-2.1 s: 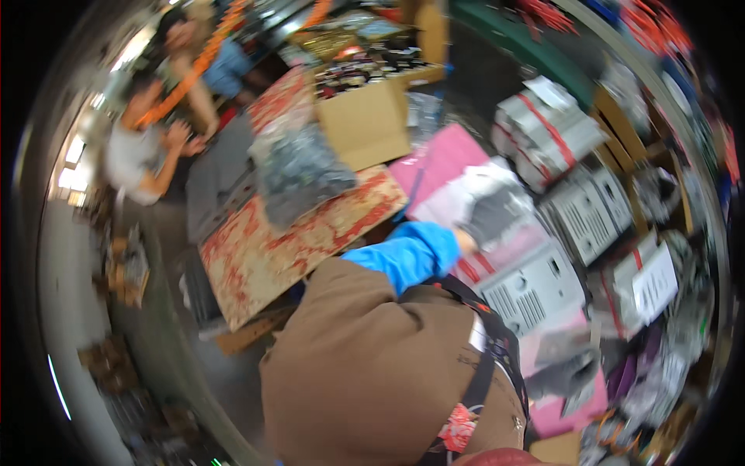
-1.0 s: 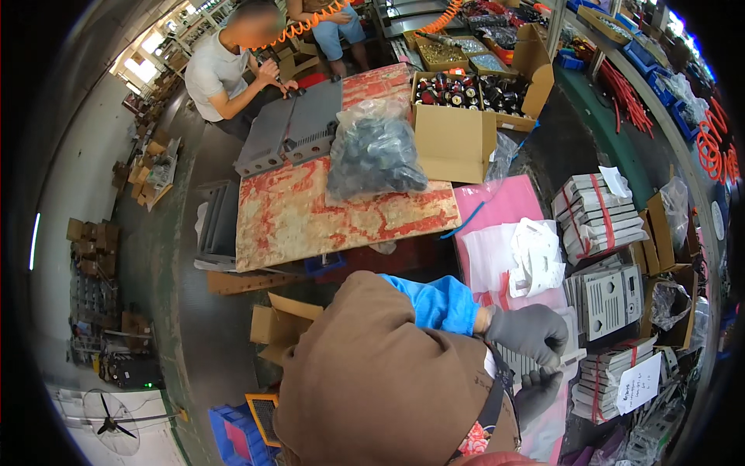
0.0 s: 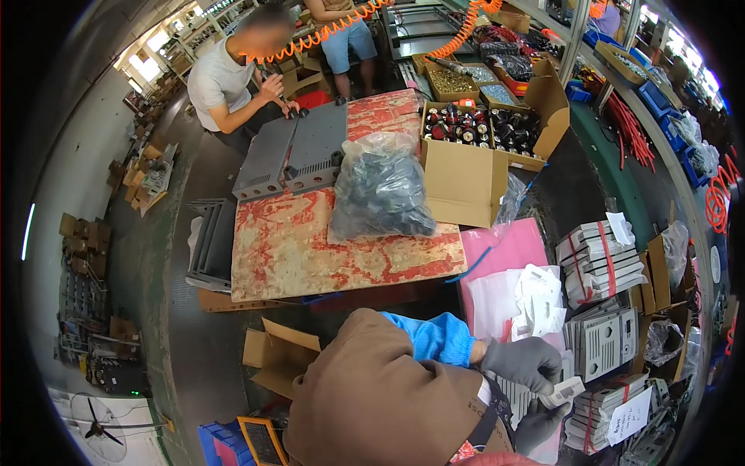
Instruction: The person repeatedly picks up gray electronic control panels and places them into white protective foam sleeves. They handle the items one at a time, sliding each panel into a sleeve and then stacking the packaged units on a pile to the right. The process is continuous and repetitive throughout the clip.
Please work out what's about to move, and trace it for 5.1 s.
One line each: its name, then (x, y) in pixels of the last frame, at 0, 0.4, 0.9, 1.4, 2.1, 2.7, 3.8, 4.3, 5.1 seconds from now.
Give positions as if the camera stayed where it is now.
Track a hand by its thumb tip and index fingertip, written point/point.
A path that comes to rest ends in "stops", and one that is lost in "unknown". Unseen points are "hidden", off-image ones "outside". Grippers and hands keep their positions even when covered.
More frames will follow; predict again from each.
printed gray faceplate sticker: (563, 391) (564, 395) (524, 398) (553, 384) (550, 381) (549, 382) (554, 384) stops
left hand: (545, 395)/(546, 382) (543, 391)/(544, 381) (519, 374)/(515, 371) (550, 361)/(543, 356) (546, 359)/(540, 354) (547, 360)/(540, 355) (546, 363)/(543, 358) stops
right hand: (546, 403)/(566, 399) (569, 420)/(570, 410) (522, 427)/(519, 427) (550, 410)/(542, 414) (546, 408)/(538, 414) (545, 409)/(537, 415) (549, 410)/(539, 416) stops

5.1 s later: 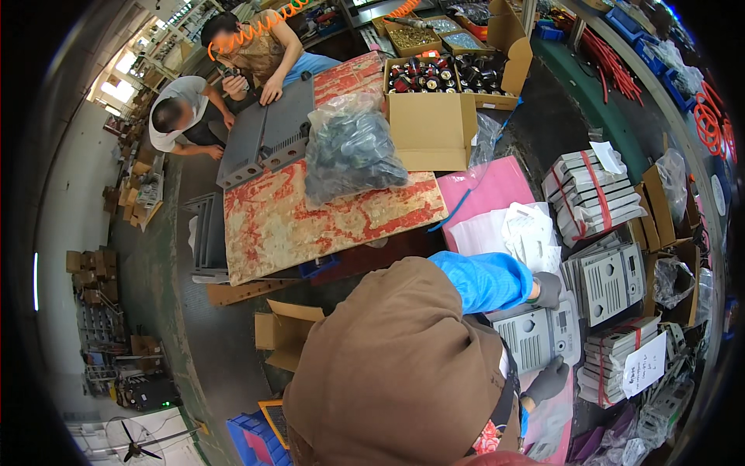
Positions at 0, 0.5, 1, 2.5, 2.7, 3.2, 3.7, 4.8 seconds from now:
left hand: (554, 309)/(548, 300) (554, 309)/(548, 300) (555, 309)/(548, 301) (549, 303)/(539, 298) (548, 304)/(540, 299) (548, 302)/(540, 299) (543, 303)/(544, 291) (541, 322)/(544, 316)
right hand: (562, 358)/(553, 367) (562, 358)/(554, 366) (562, 359)/(553, 366) (557, 355)/(551, 362) (555, 356)/(547, 365) (553, 355)/(547, 363) (556, 358)/(551, 374) (542, 371)/(552, 358)

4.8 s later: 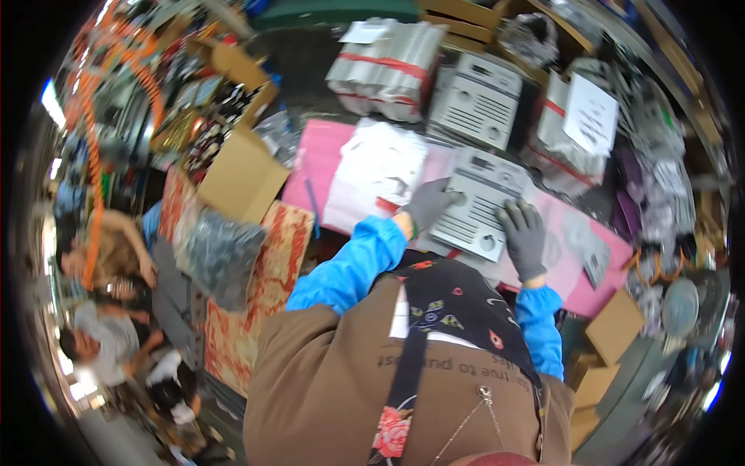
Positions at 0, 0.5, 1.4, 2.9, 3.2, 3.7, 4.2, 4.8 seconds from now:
gray vented control panel: (478, 204) (487, 210) (485, 90) (480, 97) stops
printed gray faceplate sticker: (491, 174) (507, 179) (491, 62) (487, 69) stops
left hand: (461, 197)/(462, 189) (467, 189)/(472, 178) (430, 215)/(430, 209) (467, 105)/(458, 86) (455, 123)/(442, 100) (409, 211)/(409, 196) (371, 233)/(371, 219) (355, 199)/(360, 184)
right hand: (510, 226)/(503, 210) (514, 229)/(515, 211) (507, 75)/(503, 80) (501, 95)/(495, 100) (512, 120)/(519, 110) (494, 195)/(502, 169) (421, 195)/(421, 167) (375, 198)/(376, 170)

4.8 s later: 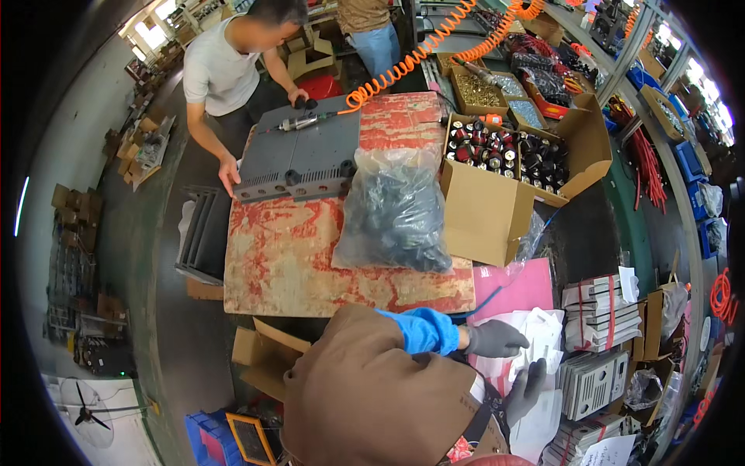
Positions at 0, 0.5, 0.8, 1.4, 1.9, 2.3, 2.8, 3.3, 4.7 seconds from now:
white foam sleeve: (536, 419) (536, 419) (536, 419) (536, 419) (536, 419) (536, 419) (521, 443) (541, 381) (527, 339)
left hand: (514, 354)/(523, 348) (496, 351)/(502, 344) (495, 364)/(502, 356) (493, 421)/(507, 412) (477, 448)/(510, 452) (481, 442)/(496, 441) (512, 448)/(516, 445) (553, 405)/(570, 389) (536, 463)/(556, 448)
right hand: (526, 377)/(543, 363) (577, 376)/(583, 372) (501, 386)/(509, 372) outside (501, 464)/(512, 463) (493, 457)/(502, 457) outside (527, 401)/(542, 389) outside

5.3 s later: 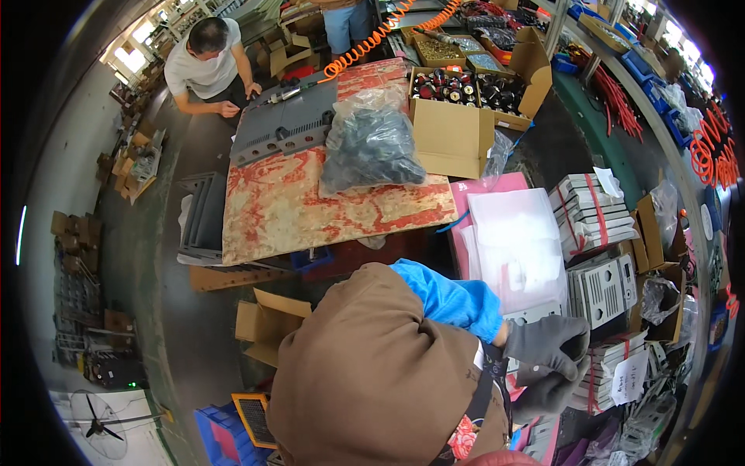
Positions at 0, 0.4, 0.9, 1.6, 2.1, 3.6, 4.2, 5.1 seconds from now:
printed gray faceplate sticker: (579, 355) (580, 354) (572, 356) (533, 387) (564, 347) (559, 385) (533, 339) (539, 338)
white sticker backing paper: hidden hidden hidden (528, 387) (537, 338) (534, 265) stops
left hand: (570, 375)/(576, 348) (569, 370)/(568, 350) (566, 373)/(564, 364) (540, 327)/(538, 332) (553, 342)/(551, 339) (552, 241)/(567, 221) (538, 335)/(531, 335) (535, 307)/(529, 307)
right hand: (568, 374)/(588, 361) (568, 370)/(587, 356) (563, 375)/(583, 364) (547, 416)/(550, 400) (571, 370)/(570, 361) (585, 381)/(583, 388) (519, 347)/(541, 345) (536, 369)/(527, 369)

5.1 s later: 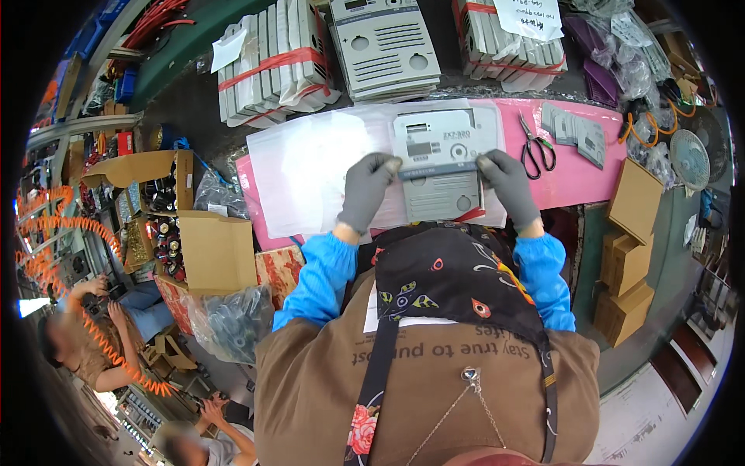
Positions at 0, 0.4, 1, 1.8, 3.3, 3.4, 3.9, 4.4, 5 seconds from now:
gray vented control panel: (441, 169) (441, 169) (441, 169) (441, 169) (441, 169) (441, 169) (442, 168) (453, 160) hidden
printed gray faceplate sticker: (440, 153) (435, 133) (435, 133) (434, 133) (432, 130) (428, 128) (433, 126) (436, 116) hidden
left hand: (398, 163)/(397, 165) (397, 139)/(396, 147) (399, 140)/(395, 146) (397, 139)/(395, 145) (398, 136)/(384, 140) (397, 133)/(375, 134) (412, 156)/(405, 163) (401, 148)/(414, 160) (356, 140)/(385, 132)
right hand: (482, 159)/(480, 165) (469, 141)/(476, 146) (470, 141)/(478, 149) (470, 142)/(477, 150) (462, 137)/(469, 138) (459, 134)/(469, 134) (462, 156)/(475, 150) (459, 165)/(480, 152) (469, 213)/(469, 207)

